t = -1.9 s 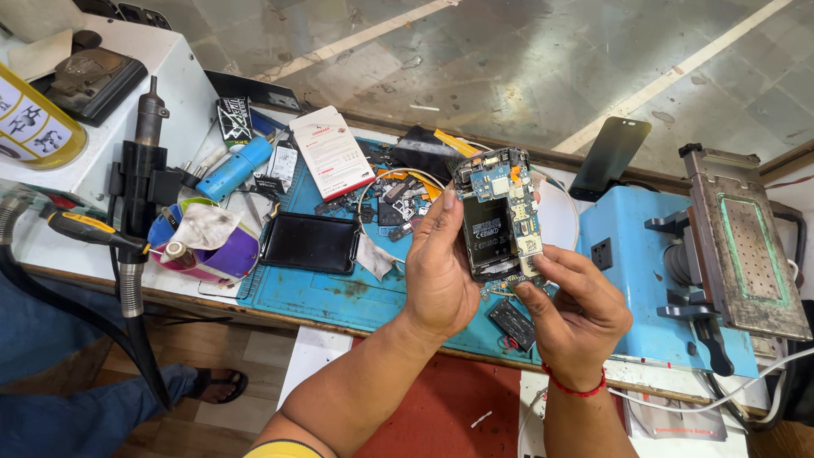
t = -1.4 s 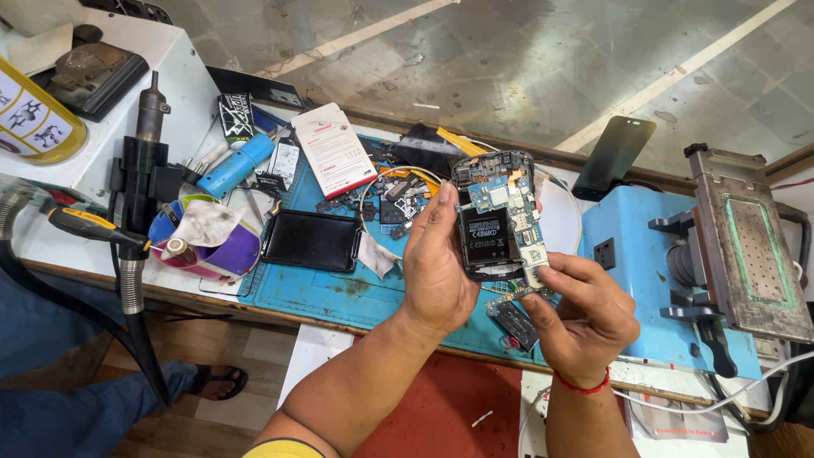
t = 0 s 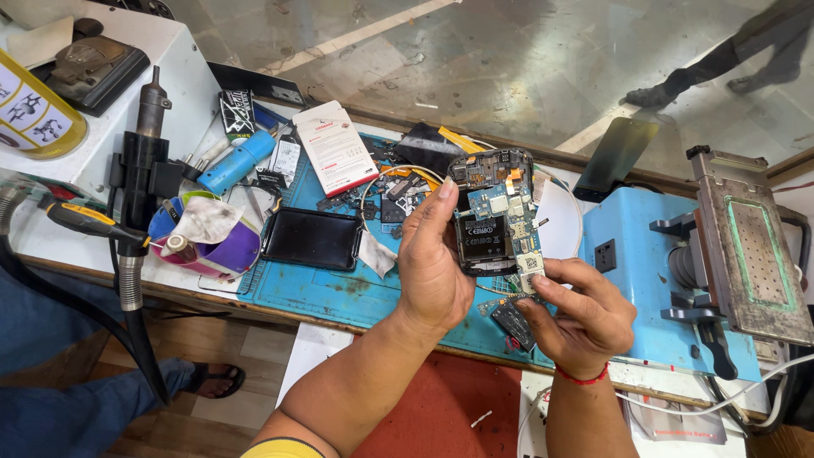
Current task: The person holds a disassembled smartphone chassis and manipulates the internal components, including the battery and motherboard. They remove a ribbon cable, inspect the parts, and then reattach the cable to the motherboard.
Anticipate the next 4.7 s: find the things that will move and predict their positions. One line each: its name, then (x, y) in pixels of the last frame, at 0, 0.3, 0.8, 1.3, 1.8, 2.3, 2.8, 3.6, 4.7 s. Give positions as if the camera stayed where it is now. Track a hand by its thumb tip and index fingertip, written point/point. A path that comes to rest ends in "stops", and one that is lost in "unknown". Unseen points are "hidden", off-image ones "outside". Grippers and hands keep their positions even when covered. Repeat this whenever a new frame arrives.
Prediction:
blue L-shaped phone motherboard: (520, 232) (522, 229) (525, 221) (526, 218) (532, 207) (530, 206) (527, 209) (524, 206) (514, 217)
left hand: (444, 187)/(472, 181) (444, 186)/(473, 180) (447, 187)/(475, 182) (454, 195)/(478, 191) (459, 193)/(488, 200) (462, 196)/(489, 202) (460, 197)/(490, 194) (460, 198)/(490, 196) (460, 206)/(478, 211)
right hand: (513, 297)/(540, 279) (514, 293)/(540, 277) (519, 285)/(542, 267) (520, 280)/(543, 263) (521, 275)/(542, 261) (517, 270)/(538, 256) (515, 275)/(537, 257) (512, 271)/(531, 250) (509, 266)/(521, 252)

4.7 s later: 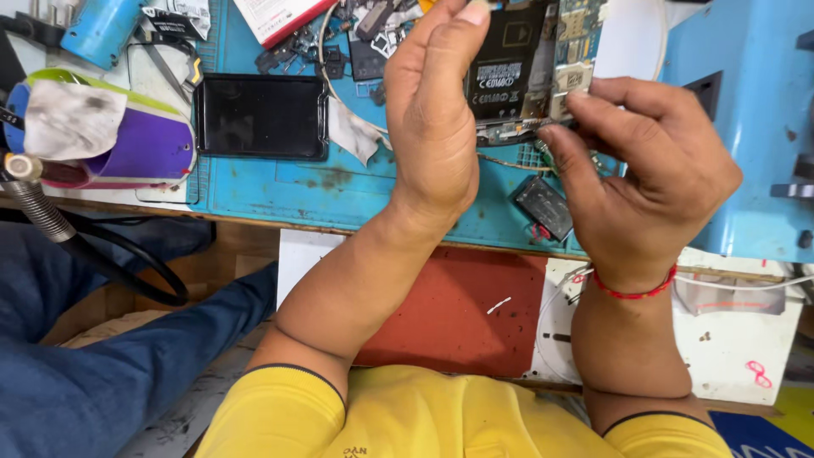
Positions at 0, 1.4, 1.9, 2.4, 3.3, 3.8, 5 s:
open smartphone chassis with black interior: (521, 53) (501, 68) (464, 254) (471, 313) (470, 311) (467, 311) (468, 322)
blue L-shaped phone motherboard: (576, 28) (541, 37) (488, 239) (490, 303) (488, 302) (484, 303) (483, 312)
left hand: (469, 17)/(503, 23) (456, 55)/(478, 44) (434, 242)/(452, 222) (456, 292)/(466, 288) (452, 293)/(460, 289) (453, 293)/(458, 285) (457, 307)/(457, 294)
right hand: (555, 126)/(580, 105) (537, 134)/(553, 105) (494, 304)/(500, 284) (486, 354)/(493, 339) (485, 352)/(493, 336) (481, 355)/(488, 336) (490, 362)/(490, 322)

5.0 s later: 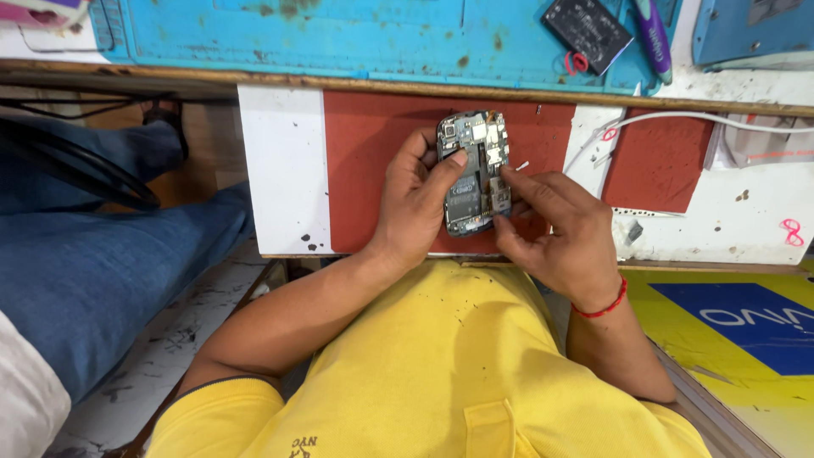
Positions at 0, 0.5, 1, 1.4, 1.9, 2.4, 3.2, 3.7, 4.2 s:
open smartphone chassis with black interior: (473, 173) (446, 183) (442, 183) stops
blue L-shaped phone motherboard: (493, 158) (461, 169) stops
left hand: (459, 155)/(459, 139) (434, 188)/(409, 127) (429, 175)/(419, 130) (427, 169)/(417, 131) (401, 167)/(399, 149) (398, 160)/(396, 152) (407, 181)/(410, 162) stops
right hand: (499, 218)/(503, 169) (478, 223)/(480, 182) (474, 229)/(477, 188) (476, 225)/(477, 185) (477, 225)/(478, 183) (476, 226)/(477, 186) stops

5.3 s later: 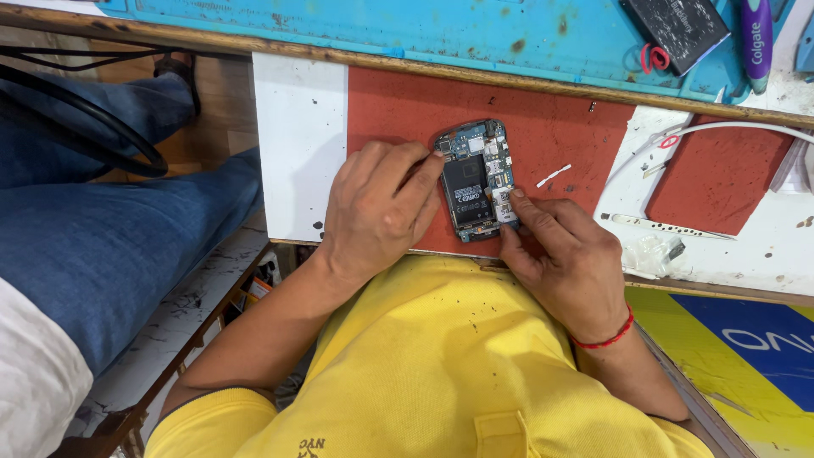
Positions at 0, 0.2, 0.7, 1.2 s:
left hand: (434, 180)/(437, 157) (436, 179)/(436, 157) (478, 214)/(478, 188) (487, 208)/(485, 193)

